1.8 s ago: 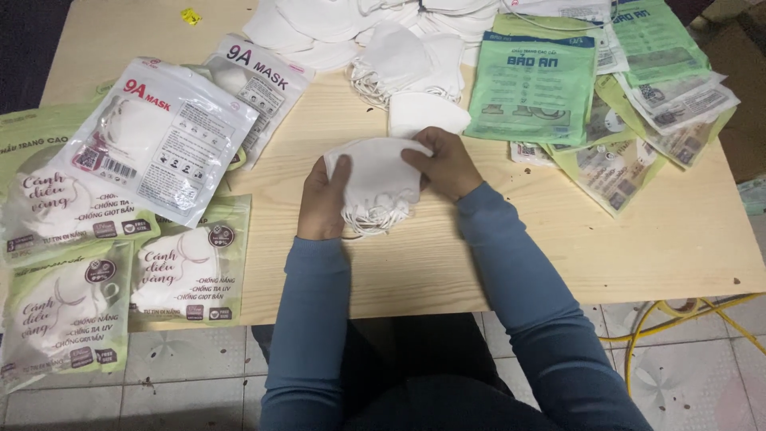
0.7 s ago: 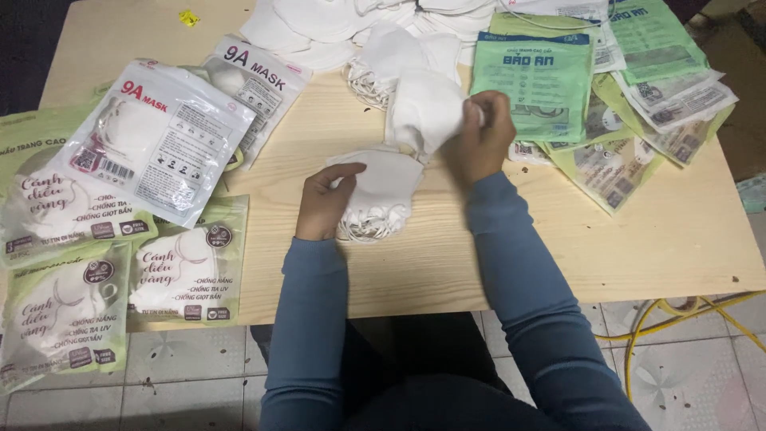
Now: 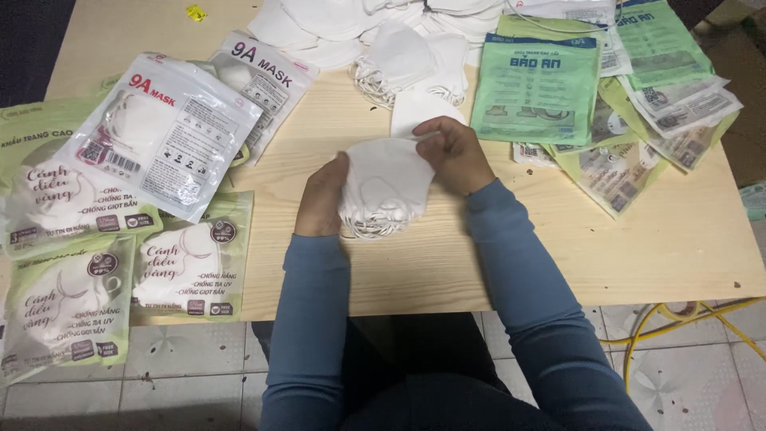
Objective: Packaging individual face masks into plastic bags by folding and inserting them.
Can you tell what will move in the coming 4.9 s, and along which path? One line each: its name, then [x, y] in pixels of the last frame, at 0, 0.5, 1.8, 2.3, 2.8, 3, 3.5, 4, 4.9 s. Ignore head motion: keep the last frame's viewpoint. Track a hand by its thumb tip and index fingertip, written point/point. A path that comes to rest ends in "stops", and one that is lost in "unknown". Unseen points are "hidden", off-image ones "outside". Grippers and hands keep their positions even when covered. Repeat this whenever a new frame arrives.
stack of white face masks: [381, 201] [377, 204] [379, 185] [383, 187] [315, 157] [316, 155] [368, 176] [360, 176] [377, 179]
second stack of white face masks: hidden hidden hidden hidden [378, 194] [383, 183] [425, 108] stops
white face mask: [388, 174] [400, 157] hidden hidden hidden hidden hidden hidden hidden
white face mask: [421, 111] [421, 111] [447, 100] [384, 172] hidden hidden hidden hidden hidden
white face mask: hidden hidden hidden hidden hidden hidden [432, 113] [416, 147] [378, 173]
left hand: [351, 154]/[359, 155] [344, 158]/[347, 153] [341, 159]/[349, 153] [345, 158]/[353, 154] [285, 152]/[300, 134] [278, 152]/[286, 137] [329, 156]/[334, 147] [331, 157]/[336, 145] [344, 158]/[348, 144]
right hand: [419, 147]/[417, 131] [443, 120]/[440, 110] [490, 98]/[495, 97] [410, 142]/[410, 134] [375, 195]/[388, 141] [381, 185]/[386, 142] [435, 120]/[456, 77] [423, 140]/[429, 127] [405, 135]/[413, 133]

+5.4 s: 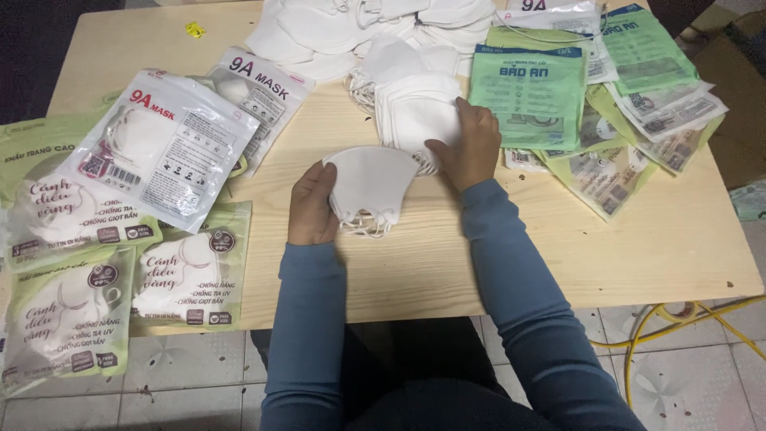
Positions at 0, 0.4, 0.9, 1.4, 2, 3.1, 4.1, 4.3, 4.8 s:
stack of white face masks: [369, 186] [366, 186] [371, 188] [373, 191] [377, 190] [368, 192] [375, 196] [371, 202] [378, 199]
white face mask: [424, 122] [423, 131] [372, 180] [375, 183] hidden hidden hidden hidden hidden
white face mask: hidden hidden hidden hidden [424, 125] [370, 184] hidden hidden hidden
white face mask: hidden hidden hidden hidden hidden hidden [406, 136] [376, 174] [381, 190]
left hand: [333, 166]/[338, 156] [332, 167]/[337, 158] [335, 165]/[343, 158] [346, 166]/[349, 156] [342, 167]/[345, 158] [342, 164]/[349, 160] [346, 177]/[351, 162] [333, 166]/[343, 168] [345, 170]/[350, 167]
right hand: [431, 144]/[459, 100] [457, 117]/[456, 113] [398, 157]/[399, 148] [391, 162]/[396, 154] [431, 145]/[449, 112] [391, 170]/[393, 164] [440, 127]/[446, 123] [403, 155]/[408, 147] [429, 127]/[440, 113]

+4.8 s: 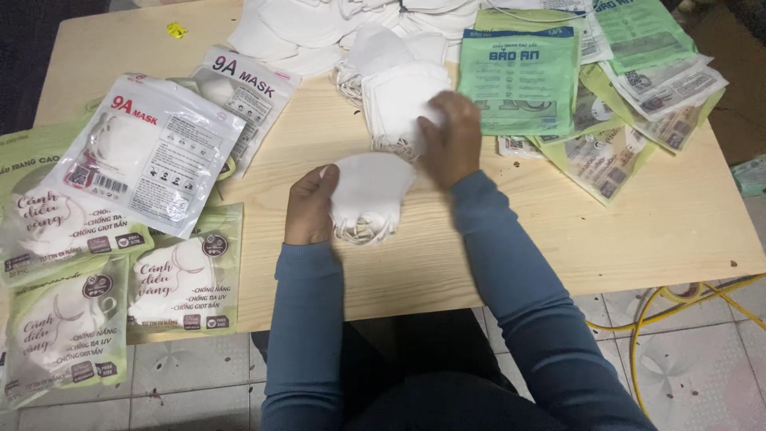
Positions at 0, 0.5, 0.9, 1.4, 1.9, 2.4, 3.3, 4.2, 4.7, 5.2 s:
white face mask: hidden [412, 105] [408, 115] [373, 165] [370, 179] hidden hidden hidden hidden hidden
white face mask: hidden hidden hidden hidden hidden [406, 116] [380, 171] [365, 180] hidden hidden
white face mask: hidden hidden hidden hidden hidden hidden hidden [400, 113] [379, 162] [363, 177]
right hand: [419, 118]/[429, 103] [421, 128]/[455, 73] [440, 104]/[450, 101] [400, 137]/[407, 131] [396, 135]/[404, 136] [423, 132]/[438, 99] [404, 147]/[409, 140] [416, 131]/[429, 104] [403, 151]/[405, 139] [385, 166]/[390, 158]

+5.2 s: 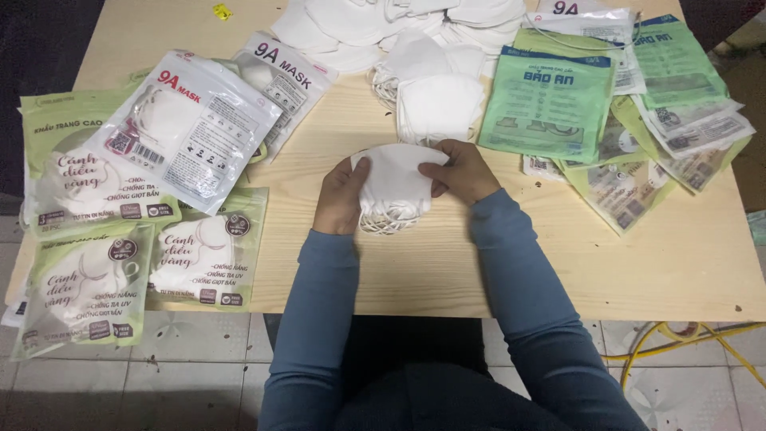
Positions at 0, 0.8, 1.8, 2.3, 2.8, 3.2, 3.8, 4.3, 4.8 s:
stack of white face masks: [395, 186] [403, 186] [407, 187] [409, 188] [401, 196] [405, 190] [411, 190] [410, 190] [404, 198]
white face mask: hidden [439, 112] [408, 178] hidden hidden hidden hidden hidden hidden
white face mask: hidden hidden hidden [437, 112] [431, 143] [405, 181] hidden hidden hidden
white face mask: hidden hidden hidden hidden hidden hidden [439, 115] [445, 119] [430, 169]
left hand: [368, 158]/[371, 150] [374, 168]/[378, 155] [381, 167]/[381, 154] stops
right hand: [420, 168]/[425, 160] [467, 91]/[472, 85] [435, 121]/[443, 110] [453, 117]/[462, 89] [444, 136]/[452, 125] [421, 173]/[423, 160] [458, 123]/[469, 97] [471, 109]/[478, 110] [463, 128]/[467, 122]

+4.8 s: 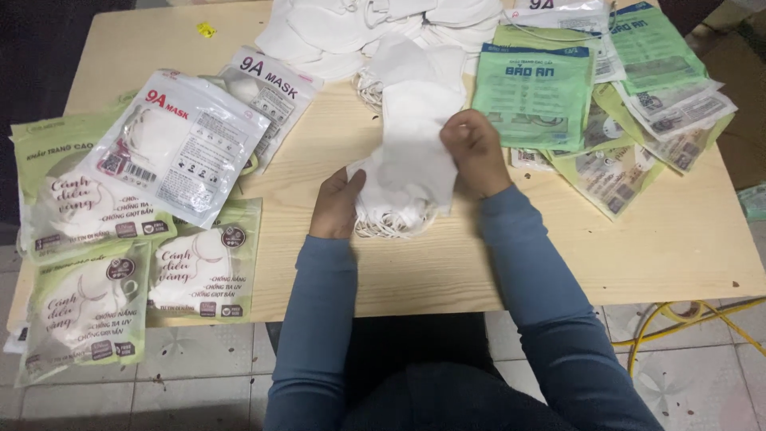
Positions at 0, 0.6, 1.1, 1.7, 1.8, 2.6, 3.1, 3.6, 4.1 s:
white face mask: [413, 170] [403, 175] [392, 177] [397, 186] [393, 190] hidden hidden hidden hidden
white face mask: hidden hidden hidden hidden hidden [422, 119] [442, 100] [414, 176] [399, 182]
left hand: [366, 170]/[369, 162] [357, 167]/[365, 161] [354, 169]/[361, 166] [359, 179]/[362, 166] [359, 172]/[365, 159] [370, 178]/[366, 176] [357, 174]/[361, 165] [350, 172]/[357, 165] [351, 171]/[358, 161]
right hand: [442, 128]/[446, 122] [425, 142]/[427, 139] [421, 148]/[422, 145] [418, 153]/[419, 151] [415, 162]/[417, 155] [437, 130]/[450, 93] [468, 104]/[479, 91] [452, 155]/[450, 140] [427, 157]/[429, 144]

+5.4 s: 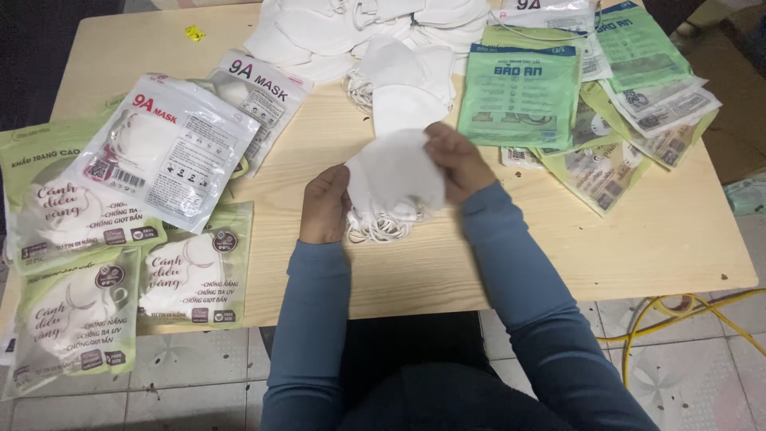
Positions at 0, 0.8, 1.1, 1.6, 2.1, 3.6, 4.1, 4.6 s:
stack of white face masks: [381, 201] [388, 197] [391, 199] [386, 197] [301, 159] [376, 185] stops
third stack of white face masks: hidden hidden hidden hidden [378, 203] [404, 102] stops
white face mask: [399, 170] [389, 185] hidden hidden hidden hidden hidden hidden
white face mask: hidden [403, 116] [416, 105] [386, 185] hidden hidden hidden hidden
left hand: [344, 173]/[350, 167] [363, 181]/[350, 152] [365, 187]/[369, 173] [365, 175]/[367, 170] [264, 162]/[263, 155] [343, 167]/[352, 160] stops
right hand: [426, 149]/[426, 134] [420, 123]/[435, 78] [442, 92]/[440, 87] [401, 165]/[402, 156] [383, 209]/[383, 161] [378, 173]/[382, 164] [376, 176]/[382, 168] [414, 115]/[430, 69]

